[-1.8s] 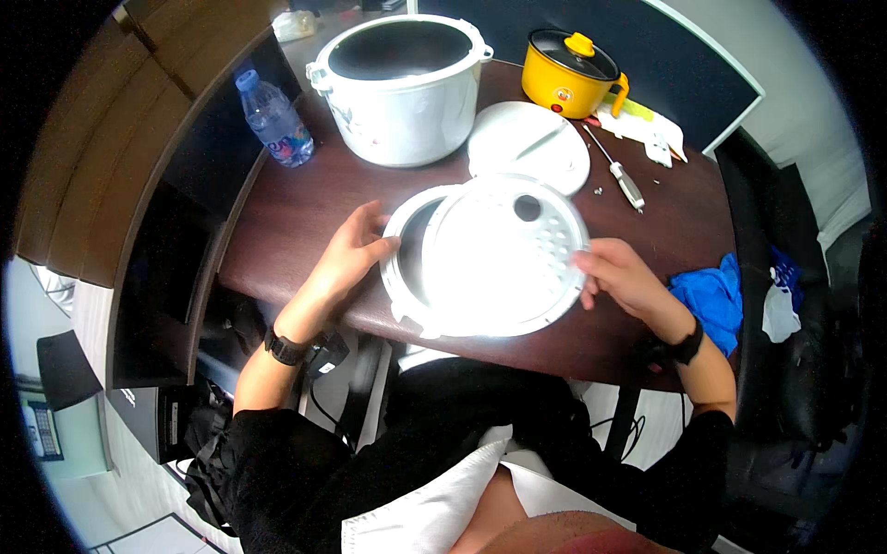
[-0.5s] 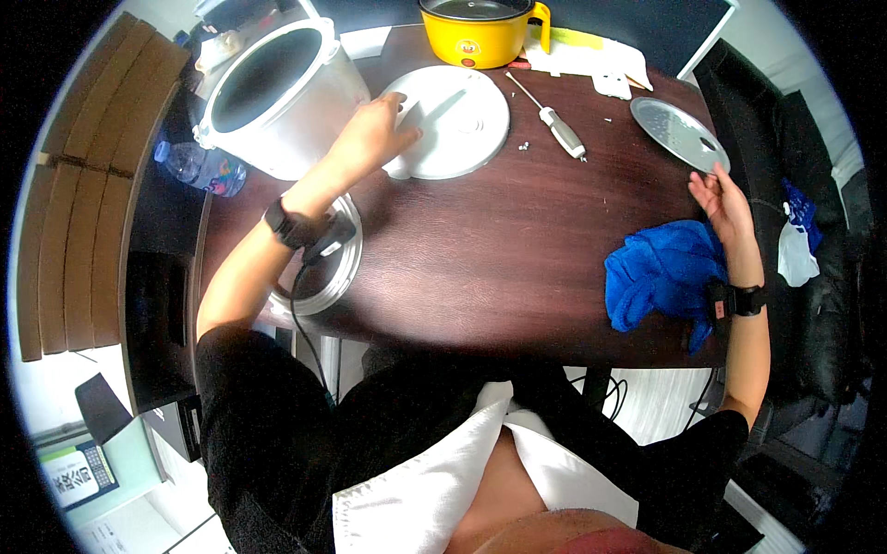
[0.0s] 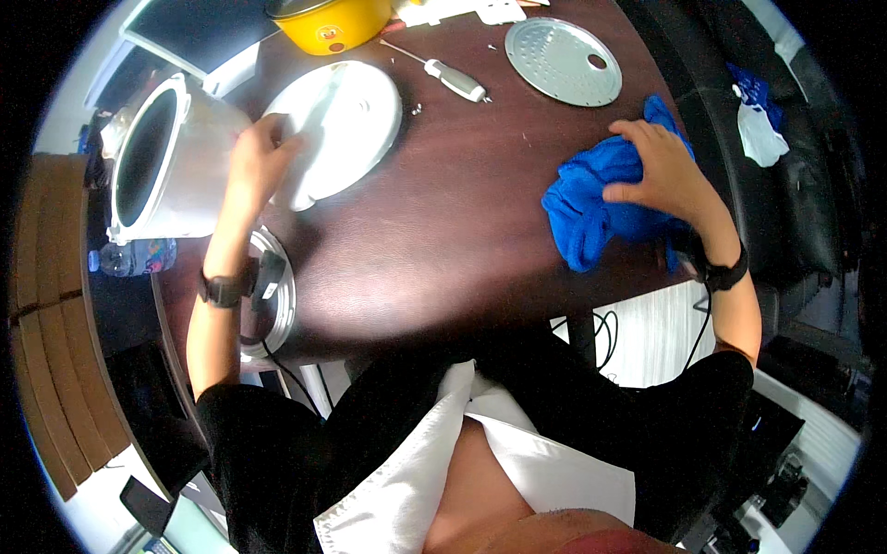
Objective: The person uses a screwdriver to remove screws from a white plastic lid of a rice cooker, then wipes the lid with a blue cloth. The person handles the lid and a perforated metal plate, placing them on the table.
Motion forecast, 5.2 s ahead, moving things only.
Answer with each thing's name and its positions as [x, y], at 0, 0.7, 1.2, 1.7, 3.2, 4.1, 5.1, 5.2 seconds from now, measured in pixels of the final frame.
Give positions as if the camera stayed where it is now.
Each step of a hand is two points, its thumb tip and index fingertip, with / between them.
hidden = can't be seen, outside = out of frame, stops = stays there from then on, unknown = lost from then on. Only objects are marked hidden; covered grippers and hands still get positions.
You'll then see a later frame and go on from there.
white rice cooker lid: [333, 132] [494, 183] [574, 187] [569, 178] [574, 183] [574, 180] hidden hidden
blue cloth: [610, 187] [676, 217] [612, 240] [585, 234] [584, 234] [571, 220] [601, 203] [606, 201]
left hand: [300, 138]/[287, 132] [479, 196]/[466, 154] [558, 195]/[569, 164] [536, 215]/[545, 158] [544, 223]/[531, 171] [547, 233]/[530, 152] unknown
right hand: [613, 184]/[620, 126] [701, 201]/[714, 182] [611, 185]/[599, 152] [581, 199]/[560, 178] [598, 193]/[581, 181] [588, 174]/[562, 165] [621, 137]/[594, 124] [631, 140]/[605, 124]

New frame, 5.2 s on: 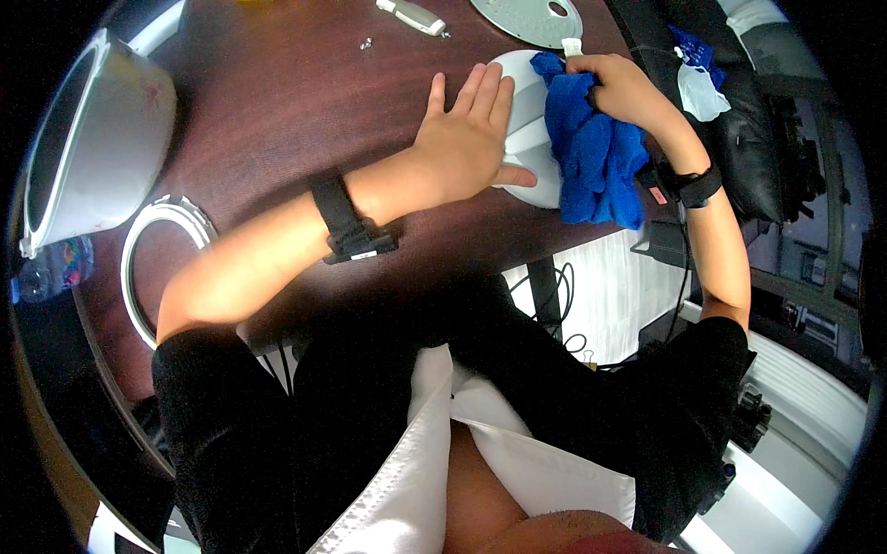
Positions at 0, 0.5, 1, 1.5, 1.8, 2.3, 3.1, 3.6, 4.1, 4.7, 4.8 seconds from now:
white rice cooker lid: hidden [552, 131] [557, 129] [553, 141] [552, 140] [554, 145] [545, 147] [533, 163] stops
blue cloth: [595, 145] [697, 166] [703, 106] [556, 88] [564, 89] [666, 88] [638, 117] [585, 89] [584, 134] [595, 88] [583, 88]
right hand: [602, 88]/[574, 71] [744, 168]/[747, 152] [758, 122]/[769, 110] [570, 125]/[570, 64] [596, 101]/[598, 59] [686, 87]/[697, 85] [648, 132]/[668, 118] [620, 109]/[635, 76] [625, 170]/[602, 150] [622, 113]/[625, 76] [609, 119]/[608, 81]

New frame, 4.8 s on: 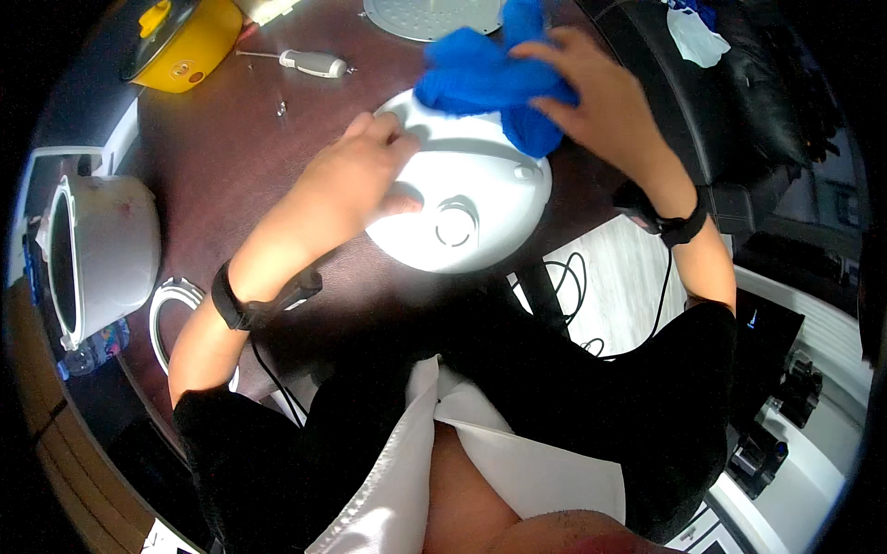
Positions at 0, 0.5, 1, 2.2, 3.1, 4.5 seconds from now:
blue cloth: [499, 78] [618, 179] [550, 134] [576, 154] [581, 185] [592, 164]
left hand: [413, 196]/[416, 149] [412, 190]/[411, 145] [438, 171]/[429, 147] [441, 180]/[435, 134] [439, 180]/[432, 131] [435, 179]/[427, 129]
right hand: [543, 102]/[523, 59] [649, 197]/[643, 156] [590, 174]/[593, 128] [540, 184]/[519, 160] [571, 195]/[541, 165] [605, 144]/[598, 117]

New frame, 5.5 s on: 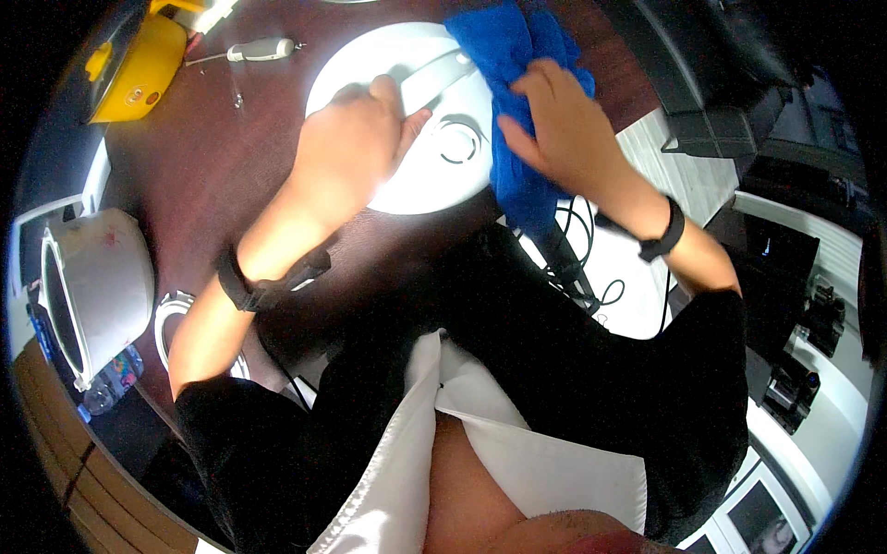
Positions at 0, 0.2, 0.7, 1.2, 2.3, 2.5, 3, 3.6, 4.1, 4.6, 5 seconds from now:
white rice cooker lid: [405, 118] [406, 117] [409, 118] [389, 129] [186, 153] [186, 155] [184, 156] [195, 152] [146, 157] [103, 99] [123, 74]
blue cloth: [523, 108] [523, 111] [539, 115] [556, 78] [557, 81] [555, 80] [562, 59] stops
left hand: [426, 113]/[379, 105] [420, 113]/[377, 104] [426, 111]/[382, 106] [402, 126]/[355, 123] [169, 148]/[168, 180] [171, 151]/[168, 181] [165, 163]/[153, 185] [170, 137]/[164, 150] [98, 147]/[108, 152] unknown
right hand: [506, 121]/[520, 91] [507, 101]/[523, 79] [521, 123]/[531, 102] [557, 27]/[570, 5] [552, 73]/[552, 39] [551, 74]/[551, 40] outside outside unknown

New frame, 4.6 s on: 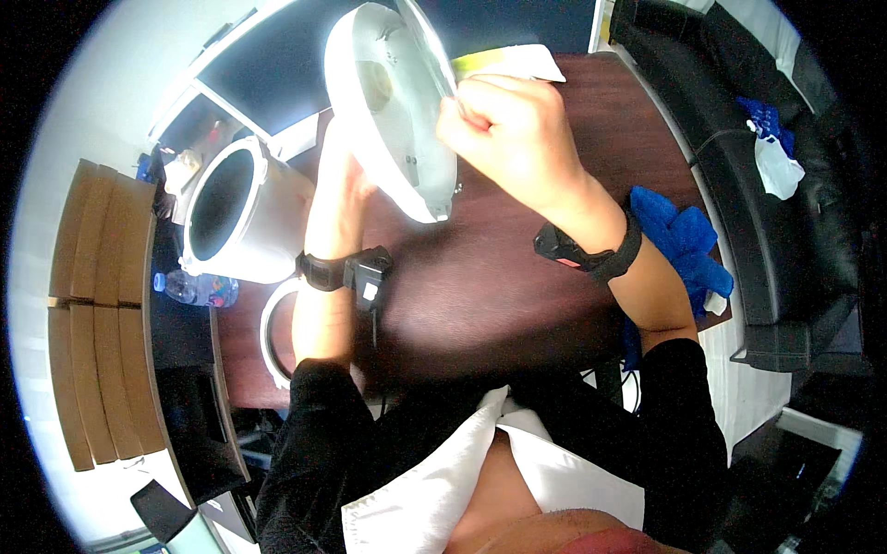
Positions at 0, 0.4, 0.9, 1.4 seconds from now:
perforated metal plate: [430, 48] [421, 81] [458, 97] [446, 99]
white rice cooker lid: [391, 114] [401, 103] [432, 109] [429, 110]
left hand: [359, 84]/[385, 76] [376, 97]/[396, 85] [408, 116]/[456, 121] [419, 111]/[460, 127]
right hand: [449, 117]/[474, 121] [431, 159]/[461, 151] [439, 153]/[462, 148] [432, 148]/[455, 133]

